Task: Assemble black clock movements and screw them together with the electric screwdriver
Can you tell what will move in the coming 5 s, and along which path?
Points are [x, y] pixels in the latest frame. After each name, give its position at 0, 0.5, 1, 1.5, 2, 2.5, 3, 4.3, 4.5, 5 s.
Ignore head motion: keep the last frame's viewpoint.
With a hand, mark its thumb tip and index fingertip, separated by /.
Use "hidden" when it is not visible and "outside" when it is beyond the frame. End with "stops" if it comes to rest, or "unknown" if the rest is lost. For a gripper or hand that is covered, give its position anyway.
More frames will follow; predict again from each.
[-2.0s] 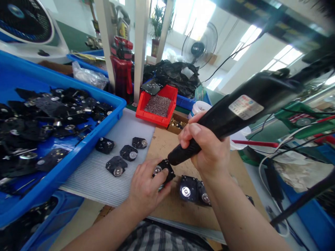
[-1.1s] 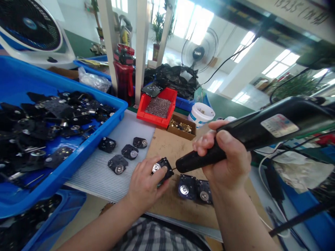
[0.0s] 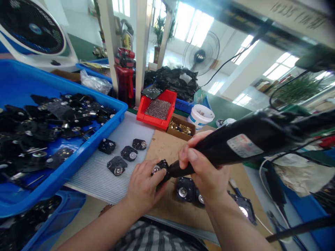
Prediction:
black electric screwdriver: [230, 146] hidden hidden hidden outside [191, 130] [190, 131] [247, 125] [236, 129] [235, 127]
black clock movement: [161, 172] [169, 144] [168, 150] stops
black clock movement: [185, 190] [185, 190] [190, 189] [184, 171] [158, 174] [162, 178] [164, 178] [162, 175] stops
left hand: [165, 179]/[167, 172] [174, 151]/[178, 138] [206, 208]/[198, 169] [184, 182]/[189, 156] [156, 183]/[164, 156] [165, 186]/[164, 168] [165, 186]/[164, 166] [167, 188]/[164, 165] [167, 183]/[168, 175] [167, 180]/[168, 175]

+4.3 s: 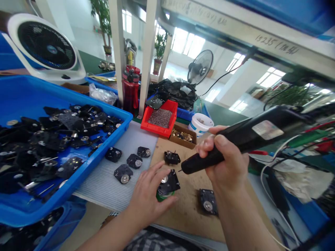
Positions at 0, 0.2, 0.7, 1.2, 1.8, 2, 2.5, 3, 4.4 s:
black electric screwdriver: [243, 138] [235, 141] [234, 139] [223, 137] [219, 140] [237, 143] [245, 151] [235, 163] hidden
black clock movement: [168, 183] [169, 182] [170, 182] [170, 181] [171, 182] [170, 183] [170, 181] [170, 183] [185, 163]
left hand: [173, 196]/[170, 173] [173, 191]/[174, 183] [173, 188]/[174, 183] [173, 187]/[174, 183] [173, 186]/[174, 182] [173, 188]/[173, 183] [173, 187]/[173, 183] [174, 188]/[174, 184] [218, 197]/[213, 167]
right hand: [215, 138]/[211, 133] [213, 137]/[209, 135] [213, 137]/[208, 134] [195, 142]/[197, 142] [190, 145]/[193, 142] [209, 143]/[208, 138] [221, 151]/[214, 144] [198, 164]/[203, 160] unknown

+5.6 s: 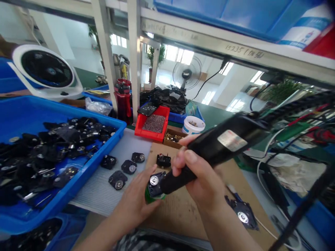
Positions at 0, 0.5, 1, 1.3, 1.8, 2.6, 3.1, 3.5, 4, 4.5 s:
black electric screwdriver: [214, 149] [165, 144] [166, 143] [166, 144] [159, 147] [206, 139] [203, 139] [201, 139] [193, 141] [196, 139]
black clock movement: [158, 183] [160, 188] [160, 189] [161, 189] [156, 193] [161, 187] stops
left hand: [161, 198]/[158, 168] [163, 195]/[161, 176] [163, 195]/[161, 176] [163, 195]/[161, 176] [163, 195]/[161, 184] [165, 198]/[162, 179] [166, 192]/[165, 187] stops
right hand: [185, 152]/[184, 144] [140, 151]/[147, 144] [137, 152]/[145, 145] [139, 153]/[146, 146] [124, 172]/[134, 167] [188, 141]/[187, 138] [185, 140]/[184, 138] [182, 141]/[182, 140] [168, 150]/[173, 146] [178, 144]/[179, 140]

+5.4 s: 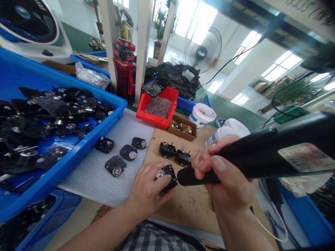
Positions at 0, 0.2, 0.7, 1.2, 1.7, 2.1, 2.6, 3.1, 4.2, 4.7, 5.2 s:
black electric screwdriver: [264, 155] [257, 160] [258, 157] hidden hidden hidden hidden hidden [224, 152] [184, 146] [227, 154]
black clock movement: [166, 178] [166, 179] [166, 178] [187, 179] [185, 170] stops
black clock movement: hidden hidden hidden [222, 198] [222, 198] [225, 198] [159, 168] [158, 179] [166, 185] [156, 190] hidden
left hand: [170, 184]/[169, 181] [170, 185]/[169, 182] [169, 186]/[170, 181] [187, 187]/[205, 176] [219, 201]/[219, 172] [235, 213]/[230, 181] [163, 182]/[162, 148] [168, 191]/[165, 166] [169, 192]/[167, 172] [170, 185]/[167, 170] unknown
right hand: [211, 156]/[216, 151] [205, 162]/[211, 157] [200, 158]/[207, 152] unknown

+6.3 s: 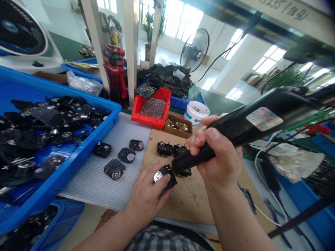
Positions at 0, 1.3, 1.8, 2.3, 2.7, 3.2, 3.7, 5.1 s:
black electric screwdriver: [241, 129] outside outside outside outside outside outside [259, 150]
black clock movement: [164, 178] [167, 177] [168, 177] [173, 178] [173, 178] [171, 177] [171, 177] [163, 179]
left hand: [168, 185]/[169, 178] [169, 180]/[171, 177] [173, 176]/[172, 179] [177, 179]/[173, 179] [178, 180]/[179, 182] [175, 178]/[177, 180] [177, 183]/[179, 185] [166, 189]/[169, 184]
right hand: [206, 130]/[206, 124] [314, 153]/[297, 144] outside outside [333, 183]/[321, 168] [305, 173]/[299, 162] [304, 172]/[300, 161] [241, 145]/[236, 139]

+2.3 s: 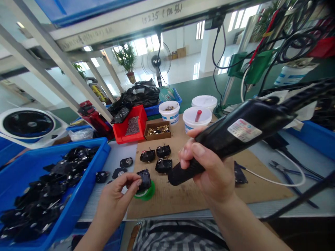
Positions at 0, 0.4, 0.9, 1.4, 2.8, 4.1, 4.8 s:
black electric screwdriver: [229, 138] [208, 140] [199, 139] [201, 137] [155, 139] [127, 152] outside
black clock movement: [143, 181] [143, 181] [144, 180] [143, 181] [141, 184] [143, 184] [183, 175]
left hand: [139, 180]/[139, 182] [142, 181]/[145, 182] [144, 180]/[146, 181] [145, 184]/[148, 185] [142, 192]/[144, 186] [146, 194]/[148, 185] [179, 182]/[186, 170]
right hand: [193, 145]/[192, 136] [175, 147]/[178, 137] [170, 146]/[173, 137] [172, 144]/[176, 136] [139, 143]/[144, 138] [115, 172]/[115, 168] outside

